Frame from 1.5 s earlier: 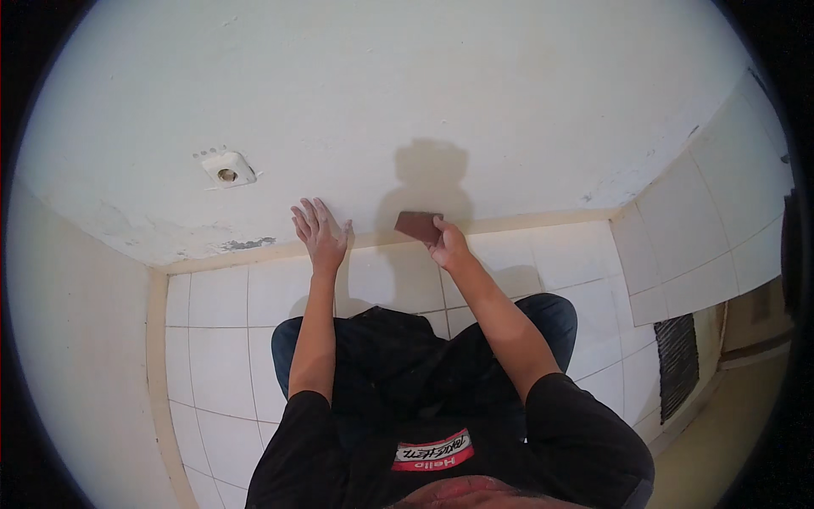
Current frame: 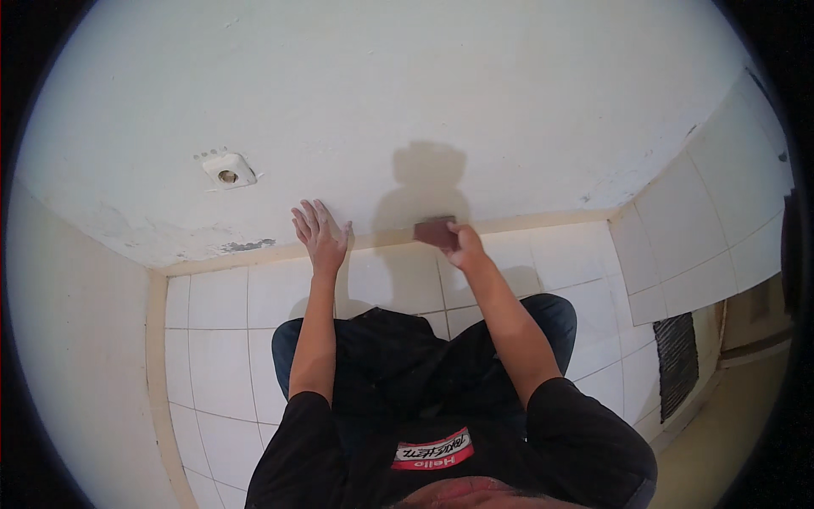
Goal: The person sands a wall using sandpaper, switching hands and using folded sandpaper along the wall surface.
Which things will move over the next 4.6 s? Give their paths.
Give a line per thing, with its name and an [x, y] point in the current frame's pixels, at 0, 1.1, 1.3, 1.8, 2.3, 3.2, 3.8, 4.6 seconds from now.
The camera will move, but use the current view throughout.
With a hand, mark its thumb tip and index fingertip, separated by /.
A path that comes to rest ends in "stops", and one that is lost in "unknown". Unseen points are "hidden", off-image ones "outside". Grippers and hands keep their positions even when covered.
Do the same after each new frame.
reddish-brown sandpaper sheet: [435, 232] [412, 229] [414, 231] [424, 226] [421, 243] [425, 235] [420, 242] [422, 243]
right hand: [449, 222]/[443, 219] [433, 214]/[426, 214] [429, 218]/[423, 215] [439, 214]/[431, 210] [433, 232]/[428, 225] [435, 223]/[429, 218] [430, 231]/[421, 226] [425, 229]/[422, 226]

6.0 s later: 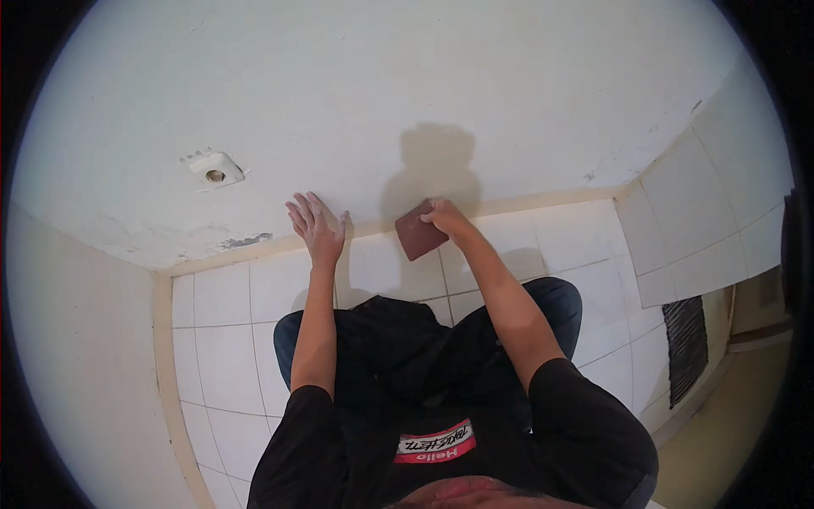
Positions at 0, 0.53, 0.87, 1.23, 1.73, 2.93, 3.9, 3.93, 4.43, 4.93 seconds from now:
reddish-brown sandpaper sheet: [420, 230] [414, 203] [419, 220] [424, 205] [417, 213] [422, 181] [415, 227] [413, 227] [404, 225] [405, 224]
left hand: [346, 213]/[309, 191] [344, 214]/[308, 193] [351, 211]/[311, 189] [348, 211]/[312, 190] [349, 211]/[312, 190] [343, 214]/[306, 194] [352, 213]/[316, 191] [352, 213]/[316, 191] [410, 242]/[401, 225] [398, 231]/[399, 224]
right hand: [422, 212]/[420, 208] [420, 191]/[416, 185] [423, 207]/[422, 204] [430, 189]/[426, 187] [425, 200]/[420, 198] [424, 183]/[420, 175] [416, 228]/[416, 217] [414, 228]/[414, 217] [408, 227]/[415, 220] [408, 222]/[409, 216]

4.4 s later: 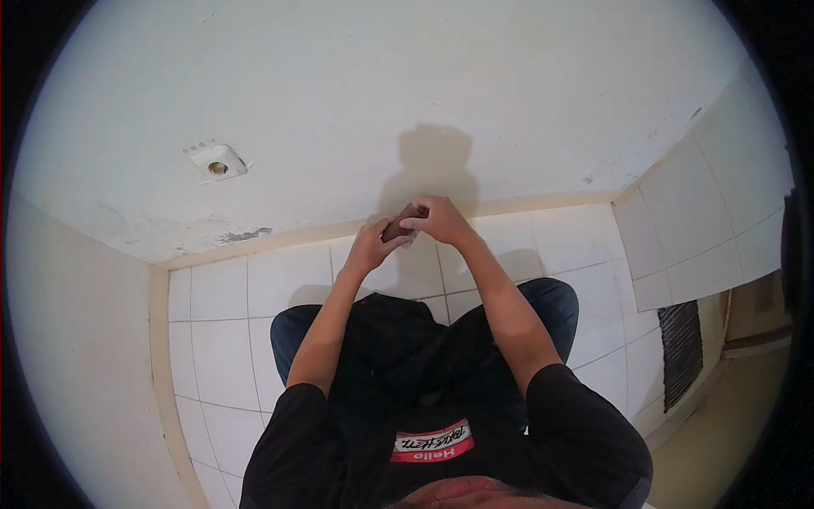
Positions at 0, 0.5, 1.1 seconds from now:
left hand: [406, 241]/[397, 224] [395, 230]/[396, 223] [389, 223]/[390, 222]

